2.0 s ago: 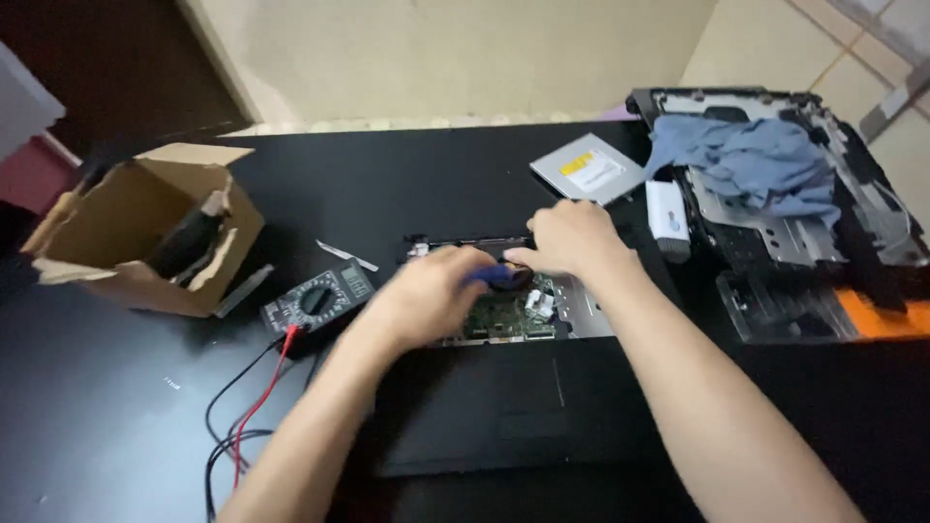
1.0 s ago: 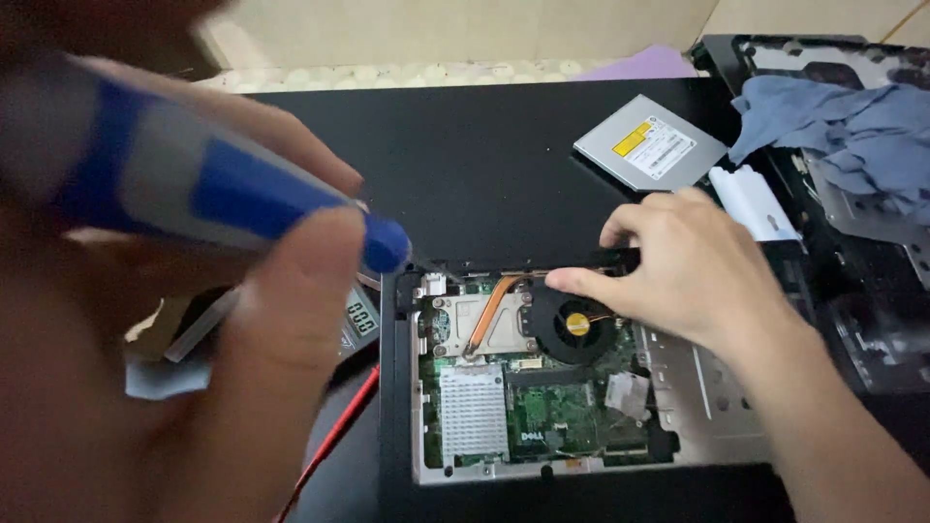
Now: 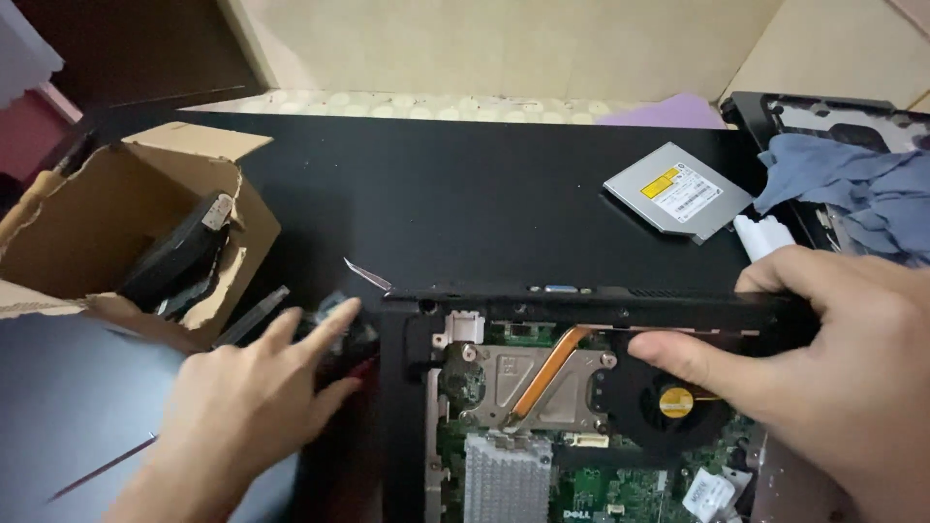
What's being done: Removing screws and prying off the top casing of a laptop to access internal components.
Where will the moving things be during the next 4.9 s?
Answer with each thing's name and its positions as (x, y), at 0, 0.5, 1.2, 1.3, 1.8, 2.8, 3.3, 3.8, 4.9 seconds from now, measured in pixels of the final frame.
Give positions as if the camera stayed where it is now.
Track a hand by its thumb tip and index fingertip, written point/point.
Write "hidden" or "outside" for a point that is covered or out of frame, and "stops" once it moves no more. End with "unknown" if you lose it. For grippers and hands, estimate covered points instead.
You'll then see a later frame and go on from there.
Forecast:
blue and grey screwdriver: (167, 436) (299, 308) (413, 306) (419, 300) (406, 247) (215, 282) (295, 198) (276, 179) (364, 249)
laptop top casing: (639, 487) (637, 491) (616, 480) (612, 479) (620, 470) (535, 152) (538, 192) (465, 186) (506, 207)
laptop base with motherboard: (618, 491) (617, 483) (595, 492) stops
black multimeter with leads: (323, 349) (241, 392) stops
left hand: (355, 388)/(349, 299) (358, 319)/(347, 256) (443, 314)/(421, 301) (443, 311)/(420, 298) (446, 252)/(410, 253) (286, 209)/(262, 210) (330, 168)/(336, 163) (282, 204)/(277, 204) (453, 256)/(408, 221)
right hand: (643, 336)/(767, 341) (612, 320)/(707, 309) (701, 326)/(715, 305) (697, 321)/(711, 306) (743, 266)/(784, 290) (840, 169)/(866, 69) (723, 187)/(729, 163) (607, 213)/(619, 199) (801, 517)/(800, 488)

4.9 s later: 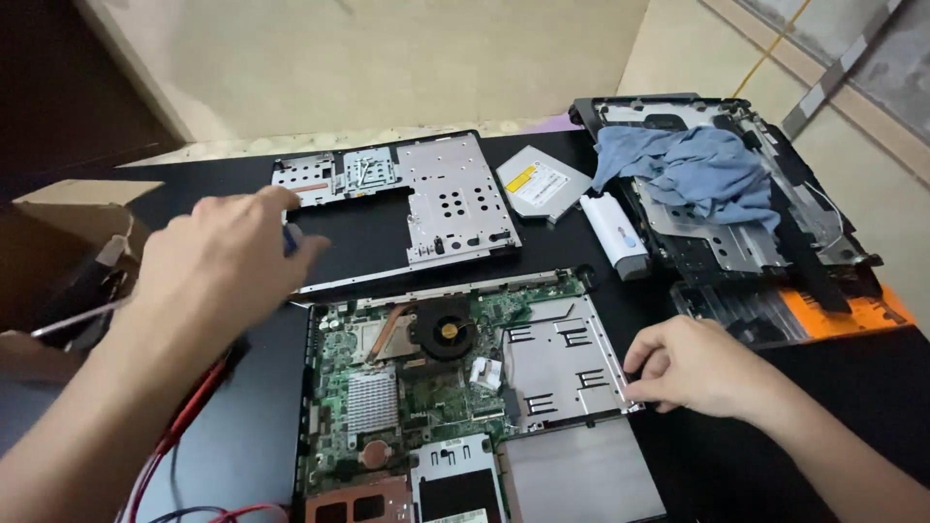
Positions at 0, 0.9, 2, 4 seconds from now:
blue and grey screwdriver: (247, 253) (269, 348) (117, 349) (200, 325)
left hand: (324, 247)/(286, 227) (325, 314)/(307, 308) (30, 304)/(50, 281) (168, 274)/(129, 266)
right hand: (623, 400)/(624, 382) (633, 378)/(620, 359) outside unknown

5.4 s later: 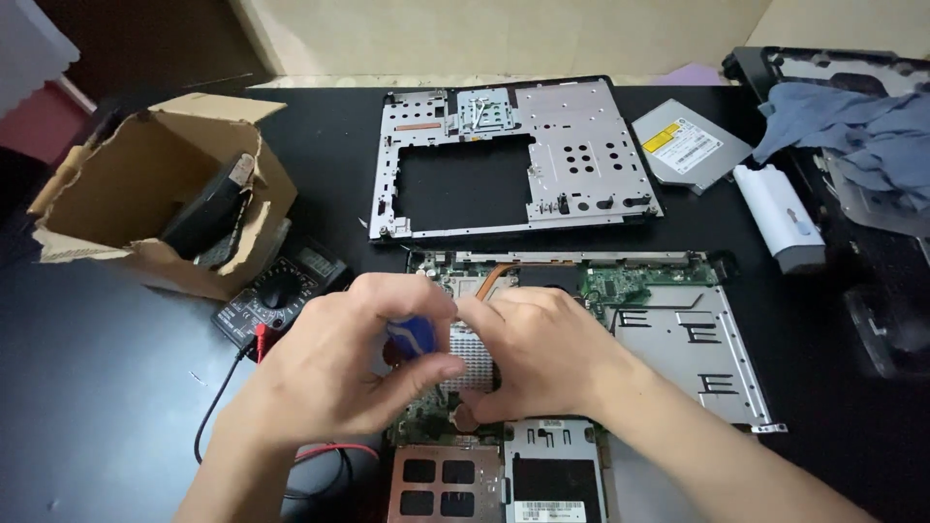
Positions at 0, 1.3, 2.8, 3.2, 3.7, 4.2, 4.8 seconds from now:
blue and grey screwdriver: (416, 343) (429, 320) (439, 315) (492, 272) (488, 272) (483, 274) (472, 281)
left hand: (453, 366)/(437, 312) (460, 376)/(442, 274) (470, 380)/(430, 258) (513, 295)/(501, 219) (512, 292)/(495, 220) (506, 293)/(486, 221) (484, 301)/(465, 228)
right hand: (469, 408)/(471, 324) (478, 393)/(467, 312) (485, 398)/(463, 296) (490, 393)/(473, 310) (498, 395)/(492, 323) (497, 396)/(495, 317) (490, 398)/(459, 251)

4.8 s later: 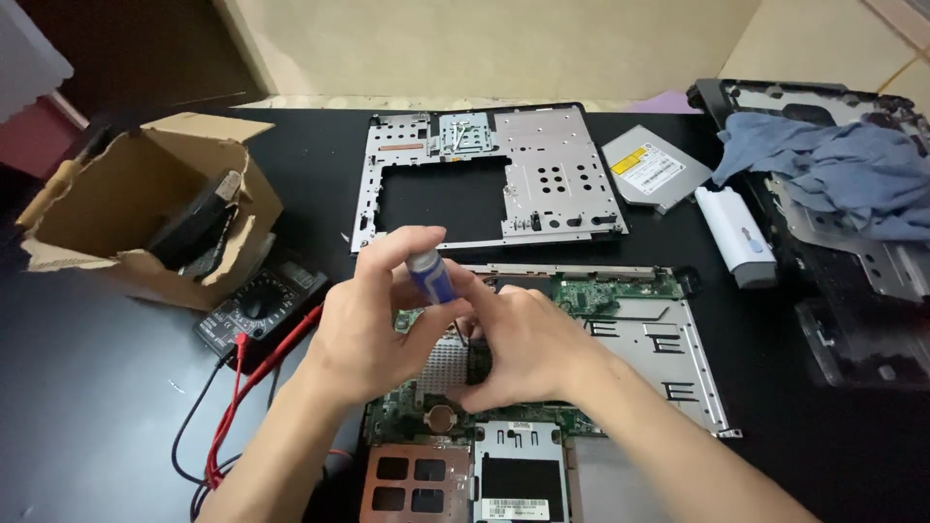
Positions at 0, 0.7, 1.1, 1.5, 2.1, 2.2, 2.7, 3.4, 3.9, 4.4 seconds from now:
blue and grey screwdriver: (439, 288) (462, 287) (449, 276) (455, 274) (459, 271) (451, 274) (443, 283) (449, 276) (457, 281) (455, 286)
left hand: (452, 307)/(431, 238) (460, 301)/(467, 240) (461, 300)/(444, 221) (470, 296)/(456, 227) (465, 293)/(459, 228) (476, 295)/(449, 235) (483, 306)/(459, 237) (459, 295)/(457, 223) (467, 298)/(457, 239) (470, 305)/(450, 245)
right hand: (458, 401)/(432, 262) (447, 328)/(469, 262) (453, 317)/(475, 253) (454, 314)/(479, 229) (455, 319)/(484, 197) (447, 322)/(490, 197) (452, 319)/(480, 207) (456, 322)/(468, 222) (453, 320)/(481, 212) (458, 323)/(485, 205)

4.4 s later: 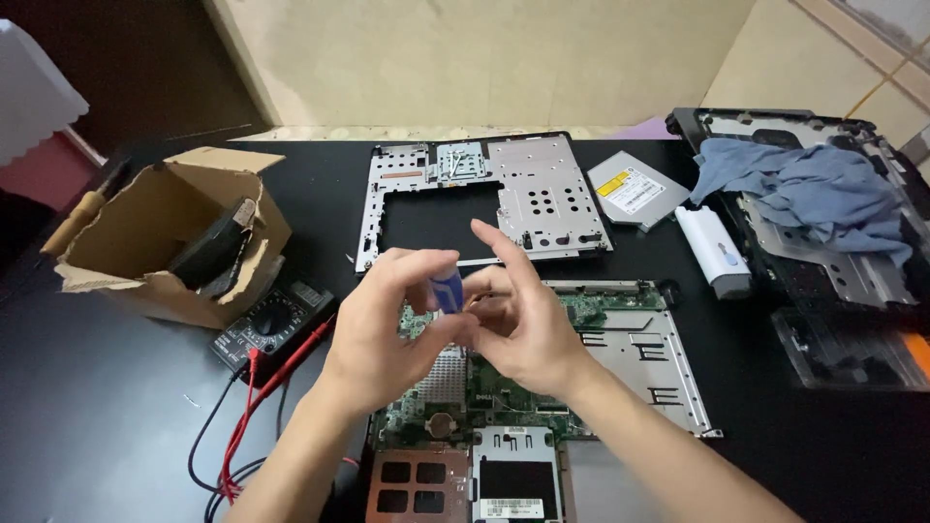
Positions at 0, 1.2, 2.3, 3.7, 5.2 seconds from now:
blue and grey screwdriver: (450, 296) (450, 286) (372, 277) (420, 321) (421, 325)
left hand: (464, 313)/(445, 260) (451, 313)/(437, 249) (381, 302)/(335, 225) (429, 343)/(406, 268) (429, 351)/(411, 275)
right hand: (454, 331)/(476, 225) (459, 319)/(478, 219) (845, 391)/(861, 280) (845, 516)/(835, 441) outside

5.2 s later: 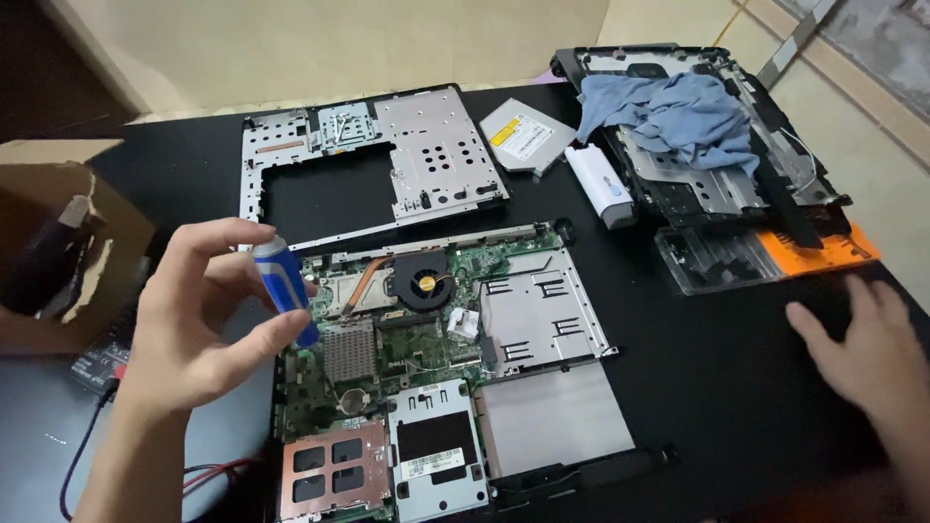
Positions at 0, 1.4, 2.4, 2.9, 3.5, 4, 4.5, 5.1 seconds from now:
blue and grey screwdriver: (289, 295) (298, 294) (245, 283) (215, 316) (232, 325) (232, 325) (262, 328) (270, 328)
left hand: (304, 322)/(267, 242) (312, 317)/(282, 242) (272, 318)/(235, 228) (245, 333)/(209, 249) (260, 339)/(233, 265) (263, 339)/(235, 266) (291, 349)/(269, 269) (308, 352)/(284, 269)
right hand: (791, 306)/(850, 281) (630, 329)/(617, 277) (639, 282)/(628, 274) (340, 390)/(308, 310) (350, 385)/(298, 318) (354, 380)/(312, 315) (354, 378)/(323, 307) (351, 378)/(313, 310)

